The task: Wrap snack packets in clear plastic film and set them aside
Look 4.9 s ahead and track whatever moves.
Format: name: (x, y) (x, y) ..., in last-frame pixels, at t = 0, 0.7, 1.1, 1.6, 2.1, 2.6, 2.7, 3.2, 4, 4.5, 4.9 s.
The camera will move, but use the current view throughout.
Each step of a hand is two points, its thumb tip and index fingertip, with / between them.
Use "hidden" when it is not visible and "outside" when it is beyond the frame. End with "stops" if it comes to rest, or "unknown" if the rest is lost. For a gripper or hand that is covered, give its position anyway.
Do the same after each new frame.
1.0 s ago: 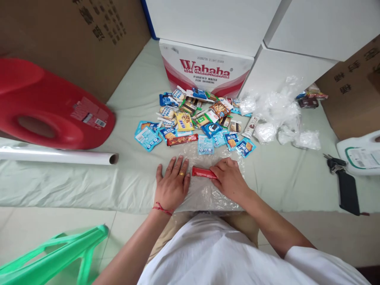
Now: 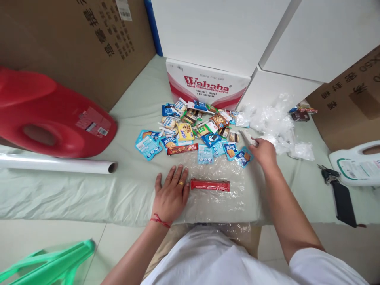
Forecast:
white snack bar: (250, 139) (207, 177) (203, 176) stops
red-brown biscuit bar: (182, 149) (182, 149) (178, 151) (192, 162) (179, 157) (203, 152) (194, 176) (198, 184) (207, 183) stops
clear plastic film sheet: (216, 196) (216, 196) (216, 196) (216, 196) (216, 196) (216, 196) (216, 196) (216, 196) (216, 196) (195, 193) (202, 190)
left hand: (187, 184)/(188, 170) (187, 184)/(188, 170) (186, 183)/(188, 169) (187, 184)/(187, 168) (187, 184)/(187, 168) (187, 183)/(185, 168) (186, 183)/(185, 168) (185, 184)/(185, 168) (177, 179)/(178, 167) (166, 179)/(175, 170) (180, 216)/(201, 218)
right hand: (253, 146)/(254, 142) (218, 178)/(212, 173) (189, 152)/(185, 147) (205, 154)/(202, 154) (179, 160)/(182, 155) (187, 155)/(186, 155) (188, 177)/(188, 177) (198, 196)/(194, 172) (213, 238)/(210, 213) (221, 188)/(213, 185) (219, 179)/(216, 179)

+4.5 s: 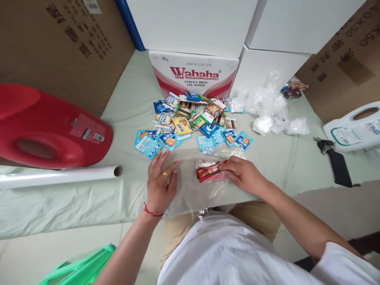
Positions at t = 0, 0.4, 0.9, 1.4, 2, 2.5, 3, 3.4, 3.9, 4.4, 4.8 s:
clear plastic film sheet: (202, 180) (208, 177) (209, 170) (209, 166) (219, 162) (219, 163) (218, 168) (208, 170) (206, 171) (207, 170) (214, 168)
left hand: (172, 172)/(179, 162) (192, 203)/(212, 200) (186, 179)/(188, 183) (172, 172)/(171, 175) (214, 172)/(219, 164) (213, 170)/(219, 164) (214, 170)/(216, 166) (191, 167)/(181, 149) (165, 158)/(161, 163) (193, 172)/(185, 172) (201, 170)/(203, 174)
right hand: (226, 172)/(218, 170) (223, 164)/(220, 165) (227, 159)/(225, 160) (231, 158)/(230, 158) (239, 161)/(236, 160) (221, 146)/(220, 142) (215, 151)/(215, 153) (214, 179)/(207, 178) (215, 180)/(204, 179) (214, 185)/(200, 182) (209, 186)/(202, 183)

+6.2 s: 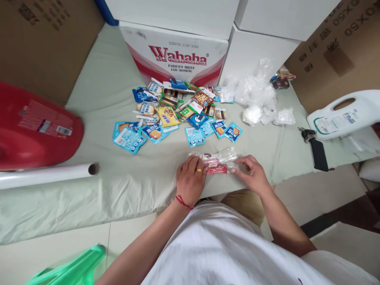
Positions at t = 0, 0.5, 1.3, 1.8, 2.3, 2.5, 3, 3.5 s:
white snack bar: (207, 158) (207, 158) (207, 158) (207, 158) (207, 158) (207, 158) (207, 158) (203, 150)
clear plastic film sheet: (213, 162) (214, 161) (214, 163) (211, 161) (200, 159) (204, 159) (203, 162) (207, 157)
left hand: (206, 167)/(204, 160) (214, 168)/(205, 160) (212, 169)/(209, 159) (208, 173)/(209, 160) (205, 179)/(204, 161) (202, 181)/(206, 162) (208, 181)/(209, 165) (200, 167)/(208, 159)
right hand: (237, 164)/(239, 163) (235, 154)/(236, 158) (250, 155)/(246, 152) (228, 156)/(229, 161) (202, 164)/(199, 163) (198, 181)/(195, 166) (214, 185)/(211, 164) (236, 172)/(227, 171)

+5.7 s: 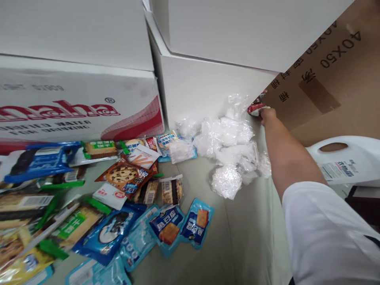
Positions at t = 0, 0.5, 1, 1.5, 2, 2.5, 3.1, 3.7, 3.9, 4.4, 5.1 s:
clear plastic film sheet: (182, 150) (182, 150) (186, 166) outside outside outside outside outside outside outside outside

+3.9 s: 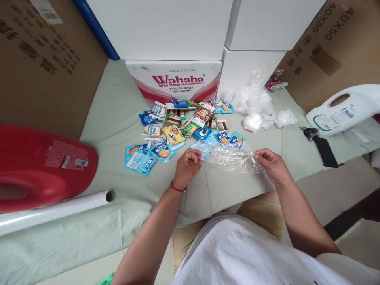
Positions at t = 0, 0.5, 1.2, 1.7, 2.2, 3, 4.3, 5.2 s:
clear plastic film sheet: (230, 160) (218, 154) (217, 151) (219, 150) (221, 154) (203, 183) (199, 181) (196, 176)
left hand: (205, 163)/(195, 165) (205, 163)/(199, 156) (202, 160)/(194, 147) (200, 158)/(192, 147) (202, 157)/(193, 148) (178, 216)/(180, 217) (186, 195)/(194, 185) (181, 193)/(181, 175)
right hand: (255, 156)/(256, 156) (218, 152)/(217, 147) (223, 163)/(215, 155) (223, 163)/(217, 161) (221, 165)/(218, 164) (202, 147)/(201, 149) (193, 145)/(191, 145) (186, 138)/(182, 133)

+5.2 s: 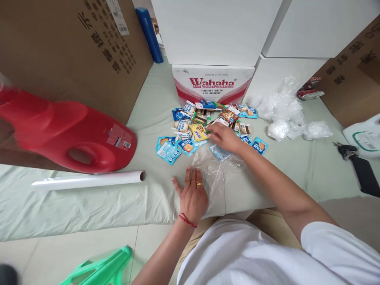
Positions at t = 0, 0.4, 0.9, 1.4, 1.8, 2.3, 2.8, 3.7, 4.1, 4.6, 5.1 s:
clear plastic film sheet: (215, 173) (216, 172) (227, 183) (230, 189) (235, 184) (236, 185) (229, 185) stops
dark blue cookie packet: (224, 134) (224, 134) (224, 134) (224, 134) (224, 134) (224, 134) (224, 134) (224, 134) (225, 139) (232, 116) (202, 103)
left hand: (198, 186)/(200, 170) (199, 184)/(200, 173) (208, 180)/(199, 167) (212, 182)/(203, 167) (215, 189)/(205, 169) (216, 197)/(208, 173) (192, 185)/(196, 178) (214, 161)/(219, 158) stops
right hand: (210, 136)/(207, 131) (246, 152)/(246, 147) (256, 178)/(257, 166) (260, 181)/(257, 176) (258, 156)/(258, 156) (240, 153)/(237, 151) (191, 192)/(185, 179) (237, 139)/(230, 137) (231, 139)/(223, 131) (222, 120)/(225, 117) (199, 112)/(206, 104)

